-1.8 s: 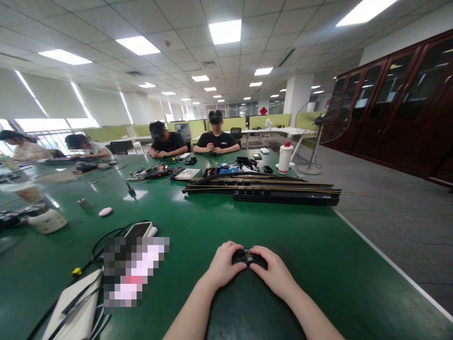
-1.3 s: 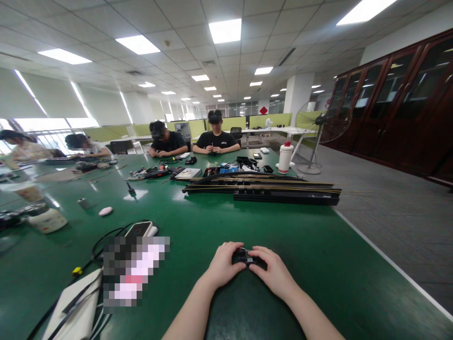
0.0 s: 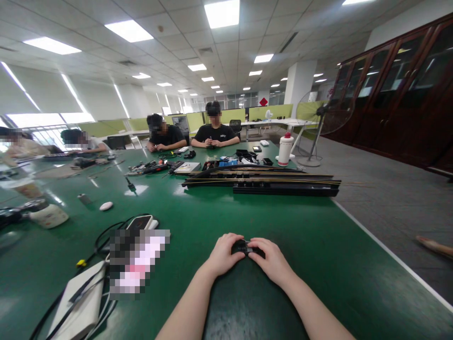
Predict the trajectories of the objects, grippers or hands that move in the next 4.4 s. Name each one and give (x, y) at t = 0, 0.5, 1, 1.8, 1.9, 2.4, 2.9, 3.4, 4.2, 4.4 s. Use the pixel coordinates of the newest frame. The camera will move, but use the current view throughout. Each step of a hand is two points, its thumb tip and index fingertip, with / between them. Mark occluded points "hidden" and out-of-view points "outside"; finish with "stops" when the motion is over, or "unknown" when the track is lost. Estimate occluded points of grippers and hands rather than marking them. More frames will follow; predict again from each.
small mouse scroll wheel: (248, 246) (249, 244) (255, 238) (264, 230) (265, 229) (266, 229) (265, 229) (264, 231) (254, 238) (251, 241)
right hand: (250, 253)/(246, 247) (251, 249)/(248, 243) (255, 240)/(254, 235) (266, 232)/(266, 227) (267, 232)/(267, 226) (268, 231)/(268, 226) (267, 231)/(268, 226) (265, 232)/(266, 227) (255, 240)/(255, 234) (253, 245)/(252, 238)

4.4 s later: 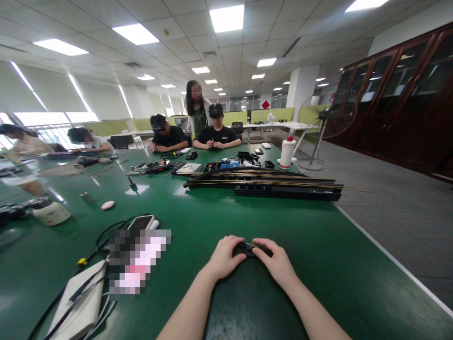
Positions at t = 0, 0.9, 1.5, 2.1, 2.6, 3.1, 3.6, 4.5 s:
right hand: (254, 248)/(253, 242) (254, 257)/(248, 246) (255, 256)/(249, 245) (255, 254)/(250, 244) (252, 257)/(249, 249) stops

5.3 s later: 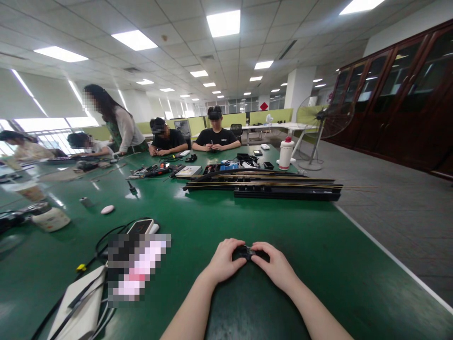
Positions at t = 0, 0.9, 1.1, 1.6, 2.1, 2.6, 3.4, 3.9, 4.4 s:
small mouse scroll wheel: (251, 250) (267, 234) (269, 233) (270, 234) (271, 234) (264, 237) (250, 250) stops
right hand: (254, 256)/(251, 250) (270, 236)/(269, 231) (273, 234)/(271, 231) (275, 233)/(273, 231) (276, 233)/(272, 232) (266, 239)/(266, 234) (253, 260)/(248, 253) (256, 259)/(251, 245) (256, 257)/(251, 246)

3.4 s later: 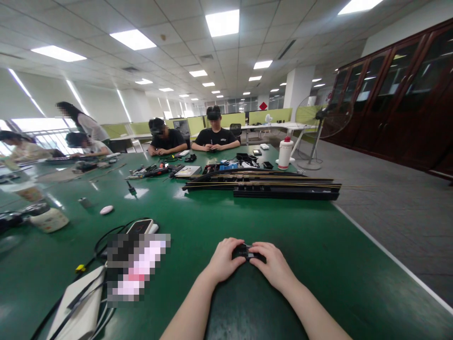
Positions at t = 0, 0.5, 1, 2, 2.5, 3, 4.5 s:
small mouse scroll wheel: (249, 249) (249, 248) (249, 248) (249, 248) (249, 248) (250, 248) (259, 239)
right hand: (252, 260)/(248, 252) (256, 259)/(250, 245) (255, 256)/(250, 245) (255, 255)/(250, 245) (255, 255)/(250, 245) (255, 256)/(250, 245) (260, 242)/(260, 237)

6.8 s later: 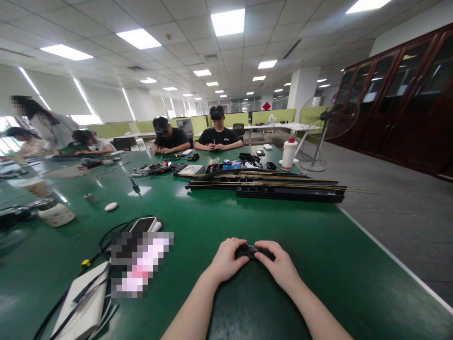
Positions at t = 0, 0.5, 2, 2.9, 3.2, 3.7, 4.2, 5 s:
small mouse scroll wheel: (254, 247) (252, 250) (253, 249) (252, 250) (253, 250) (252, 250) (257, 246) (270, 234)
right hand: (257, 253)/(255, 246) (257, 259)/(251, 248) (258, 256)/(253, 247) (257, 260)/(252, 248) (256, 261)/(252, 254) (256, 260)/(252, 253) (260, 250)/(258, 243) (272, 237)/(271, 231)

